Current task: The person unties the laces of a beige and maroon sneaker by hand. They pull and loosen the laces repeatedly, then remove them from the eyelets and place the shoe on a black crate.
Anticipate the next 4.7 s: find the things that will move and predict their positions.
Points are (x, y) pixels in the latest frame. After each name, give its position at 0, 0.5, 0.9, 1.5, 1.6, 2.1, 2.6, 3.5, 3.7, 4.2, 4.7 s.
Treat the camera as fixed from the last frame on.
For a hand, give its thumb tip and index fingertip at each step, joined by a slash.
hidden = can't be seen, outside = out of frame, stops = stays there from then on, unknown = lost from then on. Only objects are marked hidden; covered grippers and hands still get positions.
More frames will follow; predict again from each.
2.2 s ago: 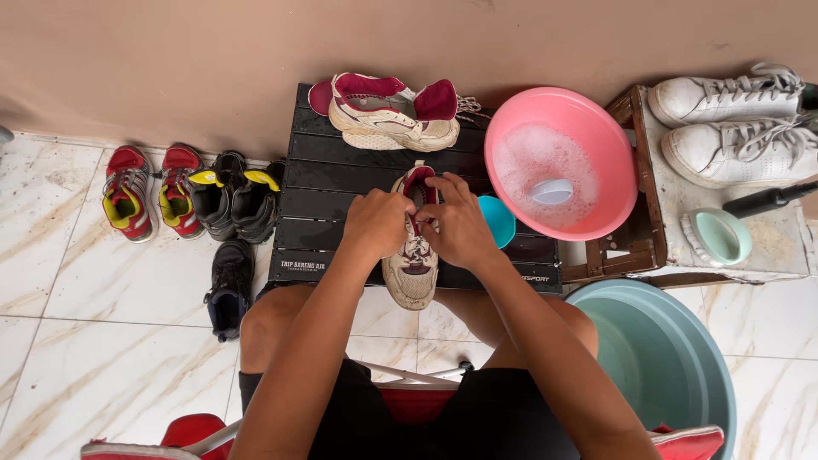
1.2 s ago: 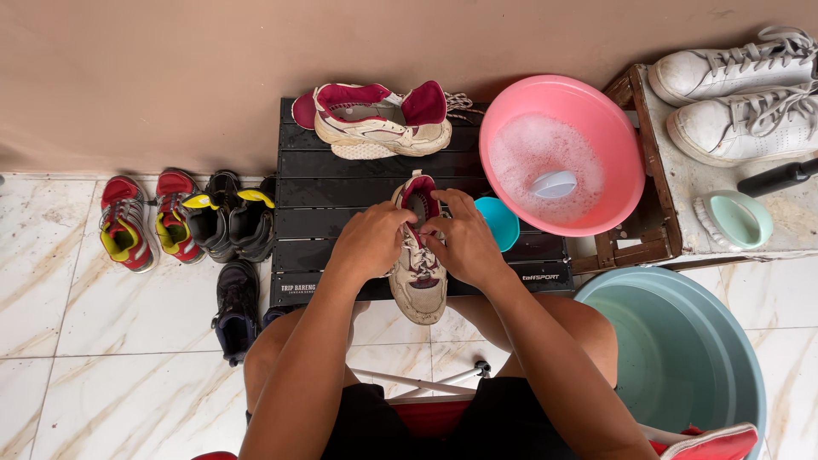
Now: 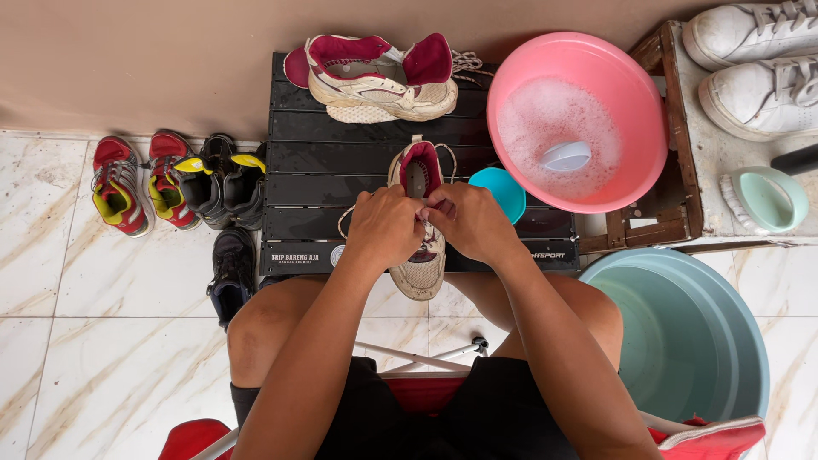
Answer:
beige speckled shoelace: (421, 226) (425, 232) (429, 231) (427, 231) (427, 231) (425, 234) (413, 218) (395, 180) (393, 185) (399, 196) (415, 218)
left hand: (420, 224)/(420, 219) (423, 224)/(428, 220) (424, 220)/(425, 217) (425, 220)/(422, 218) (423, 216)/(419, 214) (426, 216)/(423, 214) (414, 187)/(420, 185) (425, 213)/(428, 205) (426, 221)/(431, 216) (355, 165)/(371, 165) (402, 210)/(403, 198)
right hand: (428, 213)/(426, 205) (441, 212)/(433, 201) (438, 212)/(433, 196) (437, 213)/(432, 196) (438, 212)/(433, 196) (438, 211)/(432, 196) (437, 207)/(428, 204) (439, 207)/(428, 200) (440, 210)/(432, 182) (441, 212)/(435, 184) (438, 213)/(436, 194)

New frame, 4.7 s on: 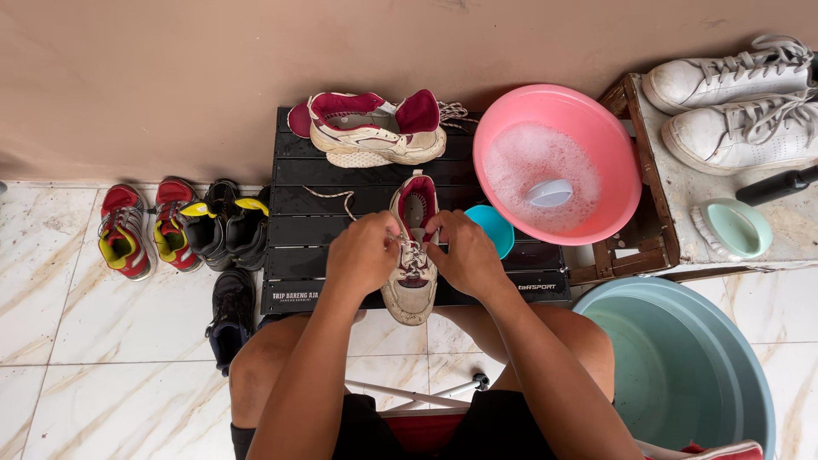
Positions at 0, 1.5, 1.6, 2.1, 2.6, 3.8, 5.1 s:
right hand: (430, 249)/(428, 231) (429, 248)/(426, 242) (438, 243)/(436, 236) (436, 239)/(432, 227) (424, 252)/(415, 239) (420, 250)/(417, 245) (442, 228)/(436, 211)

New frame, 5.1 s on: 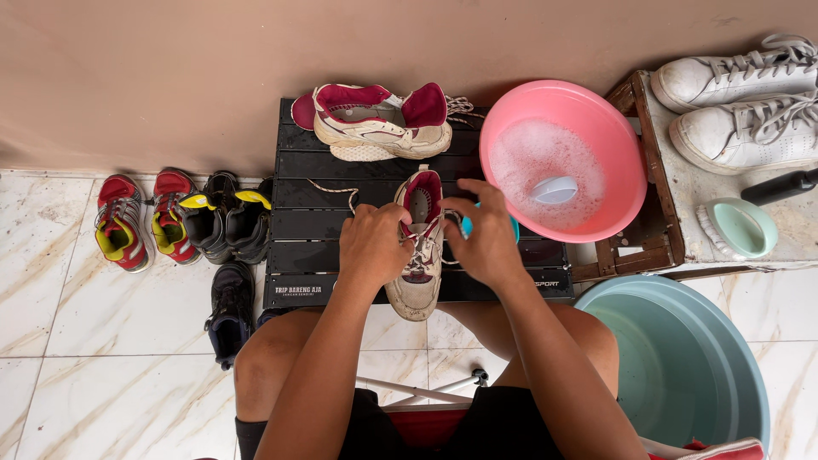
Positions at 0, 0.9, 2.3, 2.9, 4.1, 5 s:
left hand: (405, 246)/(405, 227) (405, 247)/(405, 226) (411, 257)/(419, 248) (412, 259)/(408, 258) (399, 264)/(401, 264) (415, 259)/(410, 262)
right hand: (447, 223)/(442, 206) (428, 236)/(423, 233) (442, 240)/(431, 221) (435, 239)/(432, 232) stops

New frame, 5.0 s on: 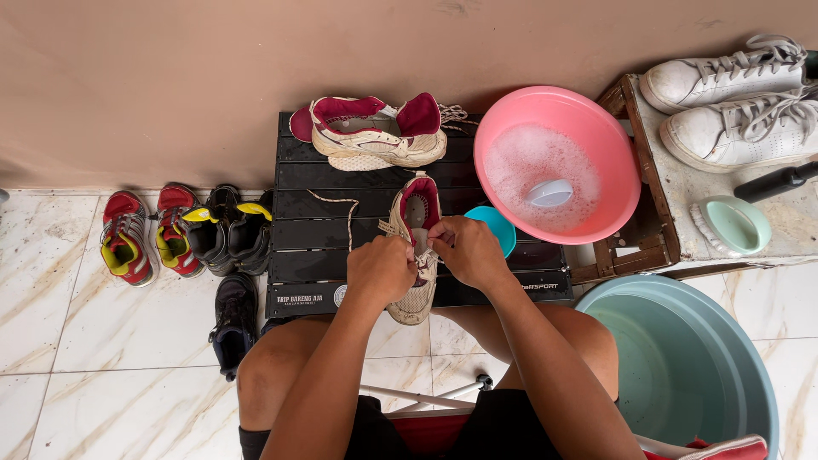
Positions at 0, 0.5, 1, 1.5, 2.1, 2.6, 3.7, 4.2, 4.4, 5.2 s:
left hand: (412, 265)/(408, 268) (405, 261)/(402, 264) (408, 263)/(400, 259) (401, 260)/(400, 259) (386, 255)/(382, 254) (396, 262)/(390, 263) (405, 264)/(402, 264) (408, 263)/(402, 260) (399, 262)/(399, 263) (406, 267)/(406, 265)

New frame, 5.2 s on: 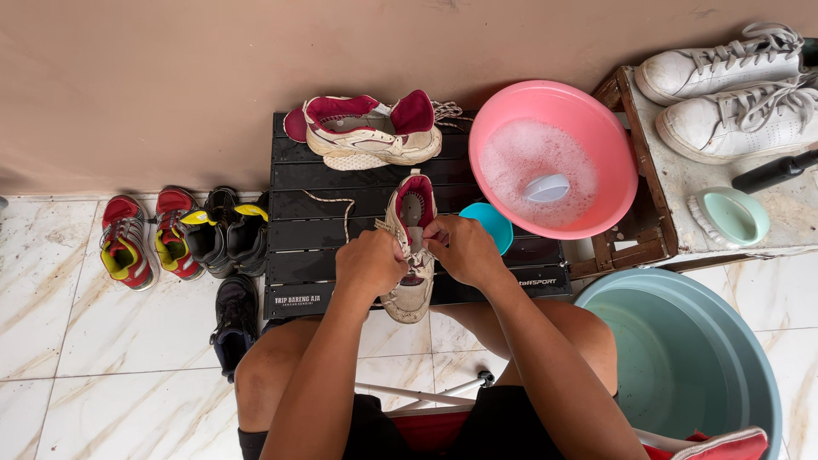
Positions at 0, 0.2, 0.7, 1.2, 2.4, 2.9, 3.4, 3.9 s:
left hand: (403, 266)/(403, 263) (380, 255)/(385, 254) (394, 259)/(395, 260) (378, 241)/(373, 225) (392, 243)/(384, 219) stops
right hand: (429, 244)/(426, 239) (430, 243)/(426, 238) (430, 244)/(426, 239) (430, 241)/(423, 235) (424, 254)/(423, 251) (425, 246)/(420, 248) (411, 249)/(405, 247) (423, 251)/(417, 243)

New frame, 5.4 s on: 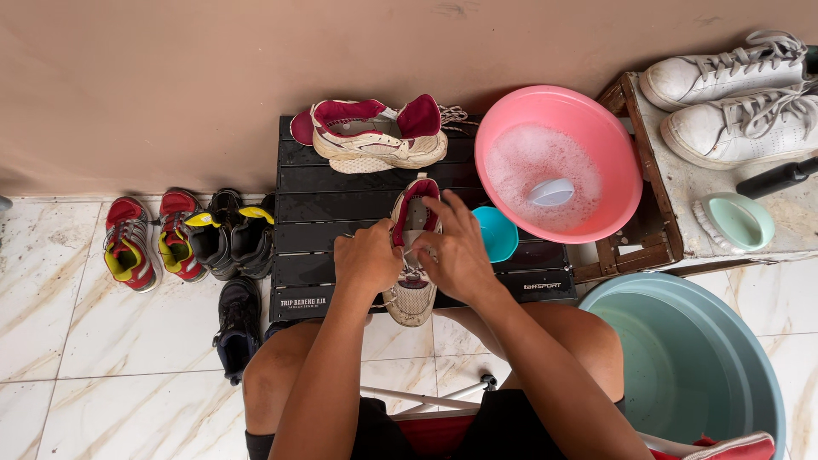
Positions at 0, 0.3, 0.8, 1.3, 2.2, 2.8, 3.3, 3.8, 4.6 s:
beige speckled shoelace: (410, 270) (410, 269) (406, 267) (412, 267) (411, 271) (410, 272) (420, 266) (430, 255) (424, 266)
left hand: (397, 251)/(390, 224) (396, 251)/(390, 224) (396, 250)/(390, 221) (397, 250)/(392, 222) (398, 250)/(392, 223) (397, 251)/(392, 224) (397, 250)/(390, 223) (411, 258)/(408, 248) (411, 273)/(409, 272)
right hand: (421, 253)/(418, 250) (421, 255)/(416, 245) (413, 262)/(410, 251) (427, 243)/(426, 242) (414, 255)/(414, 253) (419, 253)/(417, 250) (435, 233)/(435, 230) (444, 227)/(442, 226) (438, 261)/(434, 263)

